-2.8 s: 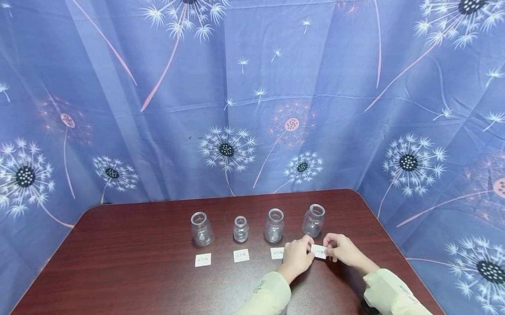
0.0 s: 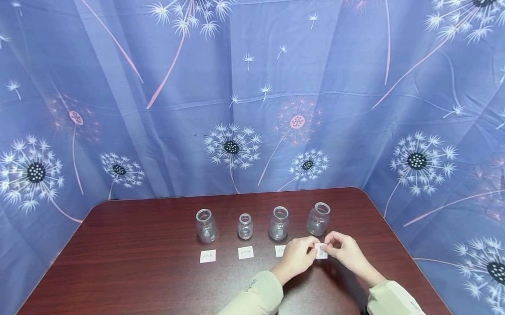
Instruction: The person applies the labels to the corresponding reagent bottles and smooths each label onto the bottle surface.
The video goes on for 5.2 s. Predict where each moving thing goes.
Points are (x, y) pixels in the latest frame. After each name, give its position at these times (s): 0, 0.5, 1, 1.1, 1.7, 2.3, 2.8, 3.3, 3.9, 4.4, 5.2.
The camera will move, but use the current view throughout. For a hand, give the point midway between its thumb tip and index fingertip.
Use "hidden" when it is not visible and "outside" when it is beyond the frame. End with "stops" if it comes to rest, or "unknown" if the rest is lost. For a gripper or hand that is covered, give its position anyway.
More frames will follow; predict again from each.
white handwritten adhesive label: (321, 251) (323, 252) (323, 253) (323, 253) (323, 252) (320, 252) (325, 253) (325, 250) (337, 245) (338, 246) (332, 253)
left hand: (321, 247) (323, 245) (323, 245) (323, 246) (322, 246) (319, 246) (324, 248) (322, 247) (323, 243) (321, 252) (329, 241)
right hand: (327, 247) (328, 244) (328, 245) (328, 245) (327, 245) (330, 250) (333, 249) (336, 246) (345, 241) (345, 242) (335, 246)

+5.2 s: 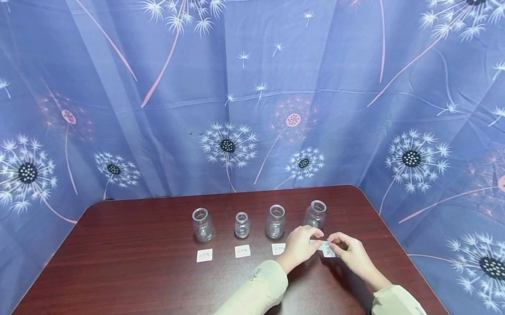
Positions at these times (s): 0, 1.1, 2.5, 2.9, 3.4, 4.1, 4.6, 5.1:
white handwritten adhesive label: (328, 250) (321, 242) (317, 226) stops
left hand: (325, 239) (318, 240) (315, 227) (312, 223) (316, 216) stops
right hand: (331, 243) (330, 241) (327, 226) (328, 225) (325, 218) stops

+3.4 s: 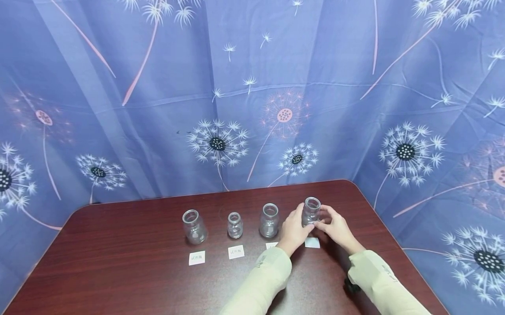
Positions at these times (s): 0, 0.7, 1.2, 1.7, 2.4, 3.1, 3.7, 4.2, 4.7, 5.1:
left hand: (311, 214) (310, 214) (310, 214) (311, 217) (309, 216) (310, 213) (311, 216) (297, 231) (276, 248) (270, 247)
right hand: (319, 215) (320, 215) (321, 216) (319, 218) (322, 217) (322, 215) (323, 213) (316, 214) (286, 237) (279, 245)

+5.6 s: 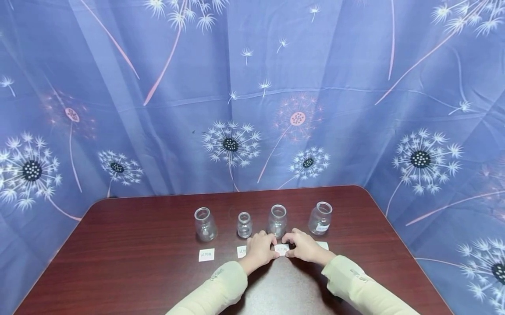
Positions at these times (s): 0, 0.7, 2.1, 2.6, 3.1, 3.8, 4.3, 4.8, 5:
white handwritten adhesive label: (282, 249) (282, 249) (279, 239) (280, 243) (281, 248) stops
left hand: (280, 251) (279, 251) (275, 237) (276, 240) (278, 244) stops
right hand: (288, 250) (288, 250) (288, 243) (288, 239) (287, 244) stops

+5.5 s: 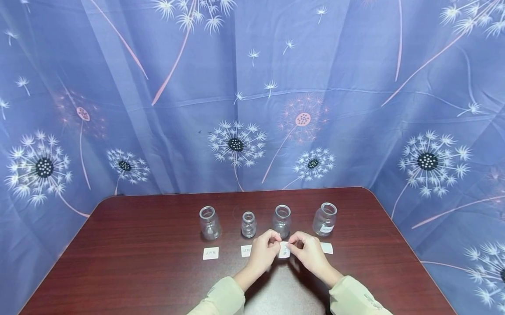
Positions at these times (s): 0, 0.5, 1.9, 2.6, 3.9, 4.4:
white handwritten adhesive label: (284, 250) (285, 250) (287, 244) (295, 240) (297, 243) (292, 248)
right hand: (291, 245) (291, 246) (297, 245) (304, 238) (304, 240) (300, 244)

